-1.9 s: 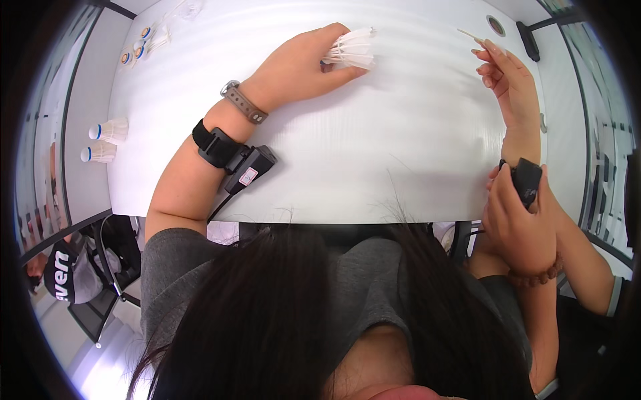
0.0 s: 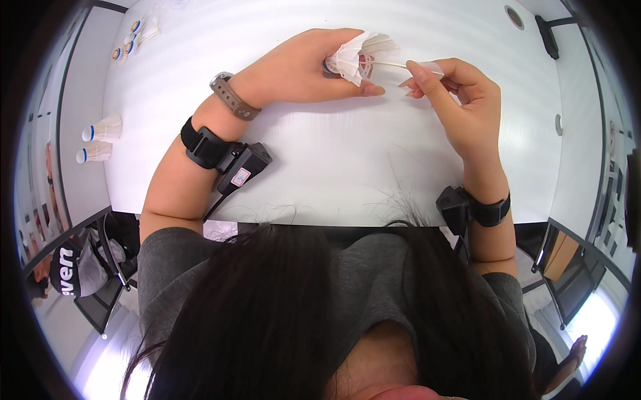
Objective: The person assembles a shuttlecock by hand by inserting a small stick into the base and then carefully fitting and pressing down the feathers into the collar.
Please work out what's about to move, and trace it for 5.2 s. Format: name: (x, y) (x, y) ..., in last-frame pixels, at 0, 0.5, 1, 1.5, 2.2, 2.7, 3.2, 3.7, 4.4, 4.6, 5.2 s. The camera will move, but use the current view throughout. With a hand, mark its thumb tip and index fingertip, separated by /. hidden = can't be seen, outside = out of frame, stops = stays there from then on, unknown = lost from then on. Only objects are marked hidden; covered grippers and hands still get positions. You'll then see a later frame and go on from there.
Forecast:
partly assembled white shuttlecock: (359, 57) (356, 58) (356, 61) (356, 58) (356, 65) (358, 71) (356, 70) (359, 69) (364, 69) (365, 72) (366, 78)
white feather: (409, 67) (405, 67) (404, 70) (405, 67) (384, 76) stops
left hand: (369, 95)/(372, 66) (364, 93)/(372, 64) (366, 95)/(366, 68) (363, 94)/(371, 58) (355, 107)/(369, 67) (365, 112)/(373, 67) (355, 107)/(370, 64) unknown
right hand: (412, 73)/(410, 70) (412, 76)/(413, 74) (410, 77)/(408, 76) (409, 76)/(404, 71) (388, 85)/(391, 85) (387, 87)/(388, 89) (389, 87)/(391, 88) (389, 85)/(390, 87) (386, 80)/(383, 87) (381, 78)/(382, 88) (381, 80)/(383, 92)

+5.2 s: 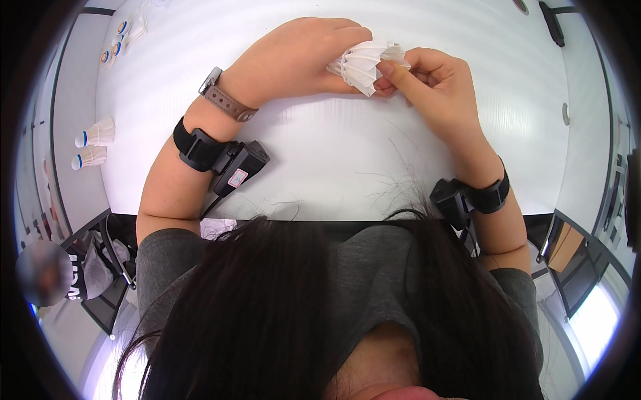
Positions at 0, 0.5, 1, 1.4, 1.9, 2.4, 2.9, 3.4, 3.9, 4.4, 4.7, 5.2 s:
partly assembled white shuttlecock: (366, 65) (370, 59) (355, 61) (349, 62) (354, 60) (362, 54) (345, 60) (351, 54) (354, 54) (336, 51) (345, 44) (350, 40)
white feather: (383, 64) (395, 57) (389, 61) (383, 60) (388, 60) (390, 53) (382, 58) (381, 53) (380, 53) (371, 50) (379, 49) (385, 41)
left hand: (359, 88)/(363, 44) (359, 86)/(365, 50) (354, 77)/(354, 51) (358, 76)/(354, 55) (358, 77)/(360, 51) (353, 77)/(364, 51) (345, 78)/(359, 57) (356, 71)/(359, 50) (358, 71)/(361, 49) (341, 72)/(352, 50) (346, 66)/(358, 43) (346, 64)/(352, 48)
right hand: (382, 66)/(384, 79) (394, 63)/(392, 69) (393, 67)/(400, 66) (383, 67)/(399, 68) (388, 70)/(401, 68) (393, 60)/(396, 62) (382, 69)/(389, 73) (380, 60)/(387, 73) (377, 60)/(380, 68) (371, 59)/(375, 63) (381, 59)/(386, 55) (395, 51)/(383, 52)

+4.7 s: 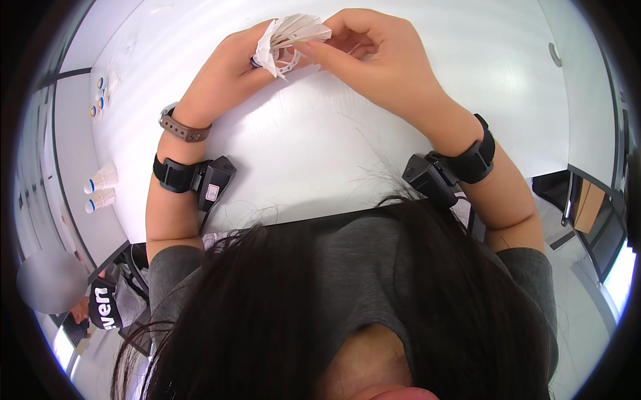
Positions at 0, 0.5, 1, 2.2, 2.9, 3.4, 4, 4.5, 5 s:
partly assembled white shuttlecock: (283, 45) (290, 40) (290, 39) (282, 40) (287, 40) (289, 40) (294, 41) (299, 42) (298, 44)
white feather: (306, 40) (316, 30) (316, 34) (309, 34) (309, 39) (310, 42) stops
left hand: (290, 66)/(296, 40) (291, 63)/(296, 46) (296, 65)/(300, 46) (307, 71)/(300, 66) (296, 76)/(307, 43) (289, 75)/(301, 42) (297, 77)/(306, 51) (297, 80)/(304, 56) (293, 81)/(301, 59)
right hand: (306, 50)/(318, 43) (325, 36)/(320, 40) (326, 45)/(318, 42) (329, 38)/(321, 38) (329, 52)/(314, 32) (329, 54)/(318, 33) (329, 47)/(322, 32) (328, 47)/(316, 25) (325, 52)/(313, 30)

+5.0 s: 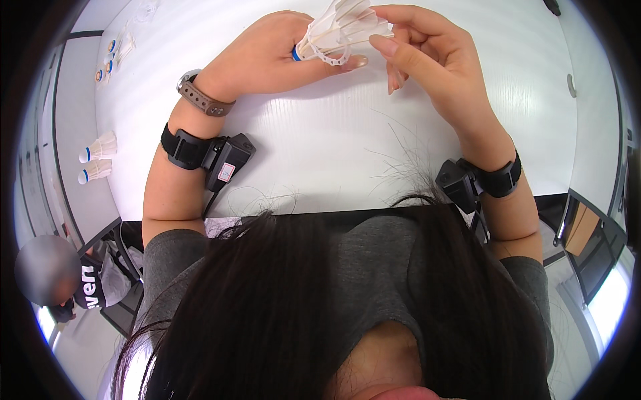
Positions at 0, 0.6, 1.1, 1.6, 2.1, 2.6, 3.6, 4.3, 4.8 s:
partly assembled white shuttlecock: (339, 33) (340, 27) (341, 25) (343, 24) (348, 22) (351, 15) (340, 3) (346, 17) (348, 31)
white feather: (364, 35) (364, 29) (363, 27) (365, 28) (374, 26) (375, 16) (365, 4) hidden hidden
left hand: (328, 69)/(338, 48) (335, 63)/(346, 37) (337, 58)/(347, 34) (349, 59)/(342, 45) (356, 57)/(349, 50) (365, 45)/(343, 40) (360, 37)/(330, 38) (364, 49)/(333, 45) (364, 59)/(336, 55)
right hand: (376, 46)/(363, 21) (377, 43)/(365, 32) (383, 45)/(367, 32) (394, 38)/(372, 26) (402, 21)/(392, 26) (396, 21)/(395, 16) (396, 12)/(394, 3) outside unknown

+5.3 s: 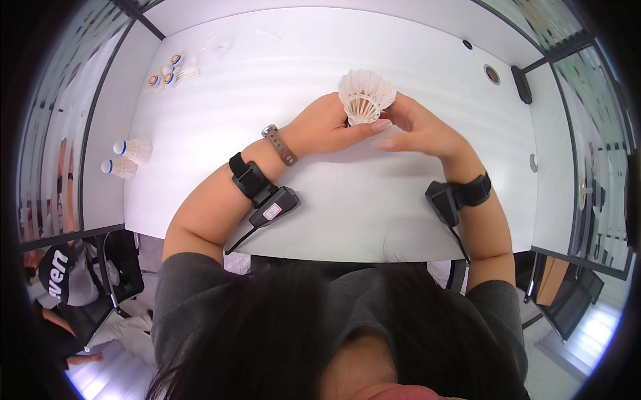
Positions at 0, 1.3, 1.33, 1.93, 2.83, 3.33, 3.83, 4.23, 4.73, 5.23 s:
partly assembled white shuttlecock: (366, 98) (403, 87) (404, 87) (399, 88) (432, 68) (378, 103) (378, 119) (385, 117) (390, 131) (383, 109)
left hand: (384, 128)/(386, 112) (240, 46)/(212, 35) (240, 46)/(210, 34) (275, 70)/(238, 48) (385, 140)/(390, 115) (386, 123)/(384, 93) (380, 109)/(380, 108) (361, 86)/(368, 69) (391, 155)/(394, 129) (391, 143)/(392, 115)
right hand: (372, 142)/(352, 97) (394, 98)/(378, 83) (394, 98)/(379, 83) (391, 97)/(374, 84) (419, 74)/(407, 62) (379, 135)/(379, 114) (384, 145)/(385, 122) (385, 145)/(386, 124) (396, 146)/(385, 157) (407, 136)/(392, 137)

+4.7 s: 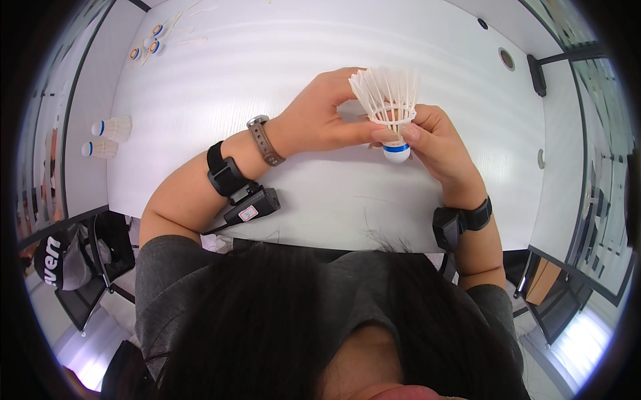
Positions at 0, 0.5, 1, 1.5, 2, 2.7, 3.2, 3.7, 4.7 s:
partly assembled white shuttlecock: (389, 108) (382, 82) (365, 60) (364, 43) (382, 55) (317, 74) (338, 86) (322, 94) (380, 109)
white feather: hidden hidden hidden hidden (378, 109) (391, 100) (393, 99) (394, 96) (435, 119)
left hand: (388, 136)/(394, 106) (388, 121)/(392, 89) (384, 94)/(378, 68) (385, 76)/(373, 50) (406, 89)/(384, 60) (353, 94)/(349, 78) (377, 105)/(366, 101) (377, 99)/(359, 105) (391, 149)/(379, 97)
right hand: (394, 126)/(381, 136) (408, 115)/(391, 114) (392, 134)/(384, 109) (380, 148)/(382, 112) (385, 145)/(382, 117) (416, 154)/(406, 121) (416, 158)/(393, 119) (413, 112)/(406, 99) (442, 110)/(436, 123)

